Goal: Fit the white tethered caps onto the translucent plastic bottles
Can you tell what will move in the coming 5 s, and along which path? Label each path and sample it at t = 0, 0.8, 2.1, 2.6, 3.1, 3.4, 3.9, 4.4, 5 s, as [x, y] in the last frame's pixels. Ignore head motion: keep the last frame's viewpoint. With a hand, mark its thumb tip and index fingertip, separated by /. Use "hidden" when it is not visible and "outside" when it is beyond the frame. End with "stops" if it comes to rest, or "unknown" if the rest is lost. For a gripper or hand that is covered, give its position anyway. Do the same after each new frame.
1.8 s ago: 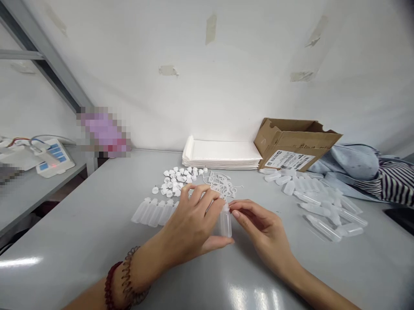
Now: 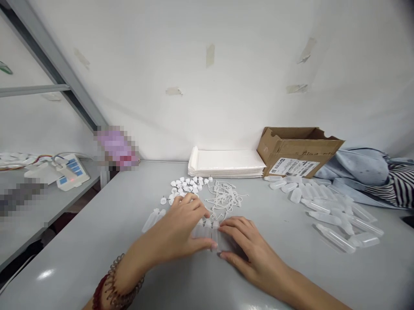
translucent plastic bottle with white tethered cap: [215, 237] [226, 238] [238, 238] [247, 246] [234, 242] [224, 241] [218, 240] stops
left hand: [217, 249]/[210, 224] [203, 196]/[205, 202] [237, 255]/[242, 227] [240, 259]/[250, 226] [228, 255]/[235, 227] [222, 256]/[228, 230] [215, 255]/[223, 231] [216, 259]/[219, 233] [221, 263]/[219, 228]
right hand: [223, 253]/[216, 233] [259, 217]/[251, 204] [246, 229]/[237, 230] [251, 234]/[242, 235] [238, 237]/[241, 225] [236, 243]/[227, 230] [232, 257]/[219, 233] [232, 262]/[219, 233] [232, 262]/[220, 237]

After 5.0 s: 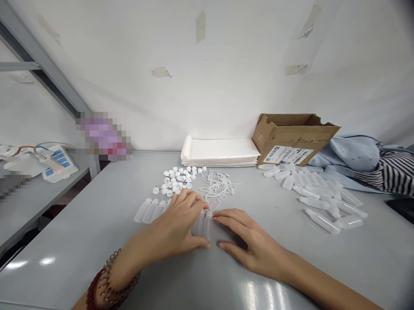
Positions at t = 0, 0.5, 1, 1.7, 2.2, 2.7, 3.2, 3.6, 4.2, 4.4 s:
translucent plastic bottle: [322, 221] [322, 221] [322, 221] [322, 221] [323, 221] [324, 221] [326, 220] [290, 207] [242, 215] [239, 218]
white tethered cap: hidden hidden hidden hidden hidden [237, 169] [218, 187] [208, 198] [219, 205] [222, 205]
left hand: [212, 247]/[211, 214] [209, 245]/[211, 217] [218, 242]/[208, 207] [196, 191]/[199, 196] [233, 189]/[231, 194] [233, 165]/[231, 167] [218, 188]/[216, 190] [219, 188]/[216, 186] [230, 203]/[233, 206] [234, 206]/[236, 210]
right hand: [223, 246]/[211, 223] [223, 244]/[211, 221] [224, 242]/[213, 220] [291, 185]/[290, 181] [290, 196]/[285, 193] [303, 206]/[301, 207] [331, 220]/[322, 212] [294, 210]/[293, 212] [239, 221]/[235, 212] [238, 224]/[233, 217]

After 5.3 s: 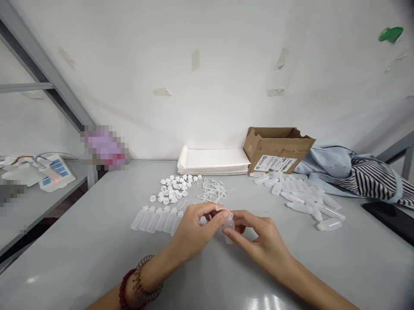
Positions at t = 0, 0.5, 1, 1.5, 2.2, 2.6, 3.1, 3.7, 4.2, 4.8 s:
translucent plastic bottle: [228, 227] [230, 230] [231, 230] [234, 229] [232, 230] [232, 231] [218, 238] [211, 232] [213, 236] [213, 236]
white tethered cap: [221, 208] [221, 214] [229, 208] [233, 199] [232, 197] [232, 200] [223, 209] hidden hidden hidden
left hand: [227, 213]/[237, 217] [229, 219]/[234, 223] [231, 219]/[235, 224] [235, 244]/[238, 216] [228, 235]/[239, 214] [232, 242]/[236, 215] [216, 248]/[223, 230] [212, 251]/[209, 226] [216, 253]/[209, 227] [217, 252]/[211, 229]
right hand: [227, 229]/[224, 221] [227, 230]/[223, 213] [229, 230]/[227, 219] [230, 224]/[230, 222] [235, 214]/[227, 218] [234, 217]/[228, 223] [222, 223]/[222, 237] [223, 226]/[211, 226] [224, 230]/[212, 225] [224, 231]/[214, 226]

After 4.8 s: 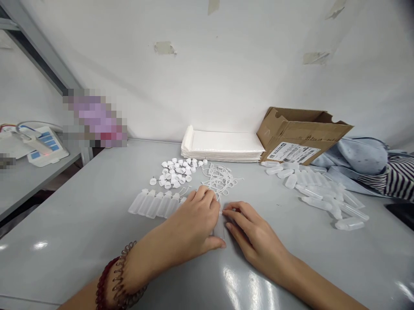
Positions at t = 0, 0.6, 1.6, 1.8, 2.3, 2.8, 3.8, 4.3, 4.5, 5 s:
left hand: [224, 244]/[218, 219] [220, 244]/[215, 215] [220, 239]/[220, 215] [222, 242]/[216, 202] [207, 178]/[201, 173] [202, 178]/[204, 176] [225, 165]/[226, 167] [228, 170]/[227, 176] [225, 172]/[227, 177] [245, 153]/[244, 157]
right hand: [232, 223]/[220, 216] [231, 224]/[219, 215] [229, 228]/[219, 215] [229, 230]/[220, 215] [226, 233]/[219, 216] [223, 243]/[219, 216] [267, 198]/[265, 183] [282, 180]/[271, 170] [280, 181]/[265, 173] [280, 180]/[265, 174]

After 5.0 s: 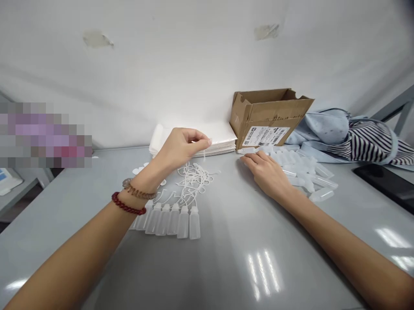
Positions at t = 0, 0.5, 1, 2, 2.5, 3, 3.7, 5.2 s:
translucent plastic bottle: [248, 159] [219, 184] [209, 200] [214, 193] [204, 204] [206, 204] [209, 204] [212, 215]
white tethered cap: [204, 153] [180, 176] [191, 194] [204, 200] [222, 194] [218, 189] [221, 194] [235, 198]
left hand: [210, 144]/[210, 149] [180, 170]/[178, 180] [190, 178]/[192, 181] [193, 179]/[193, 175] [202, 184]/[197, 203] [206, 187]/[197, 208] [211, 193]/[214, 201] [216, 227]/[216, 199]
right hand: [256, 164]/[242, 161] [237, 184]/[224, 177] [235, 202]/[227, 203] [228, 196]/[228, 189] [213, 213]/[228, 210] [211, 213]/[227, 211] [213, 212]/[225, 207] [220, 196]/[219, 208]

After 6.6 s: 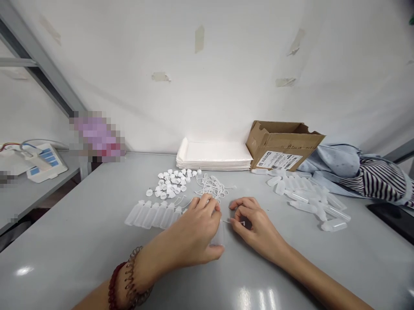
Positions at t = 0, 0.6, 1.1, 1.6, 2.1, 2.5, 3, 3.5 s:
translucent plastic bottle: [260, 171] [260, 171] [260, 171] [260, 171] [260, 171] [260, 171] [261, 173] [260, 182]
white tethered cap: hidden hidden hidden hidden hidden hidden [196, 158] [199, 171]
left hand: [222, 245]/[221, 228] [219, 249]/[219, 228] [221, 246]/[219, 224] [220, 249]/[221, 227] [201, 185]/[202, 190] [211, 174]/[209, 180] [199, 159]/[200, 160] [200, 171]/[203, 173]
right hand: [235, 219]/[238, 227] [234, 218]/[230, 214] [229, 226]/[219, 222] [229, 228]/[217, 225] [292, 167]/[284, 168] [280, 173]/[272, 171] [269, 174]/[258, 174] [259, 182]/[250, 176]

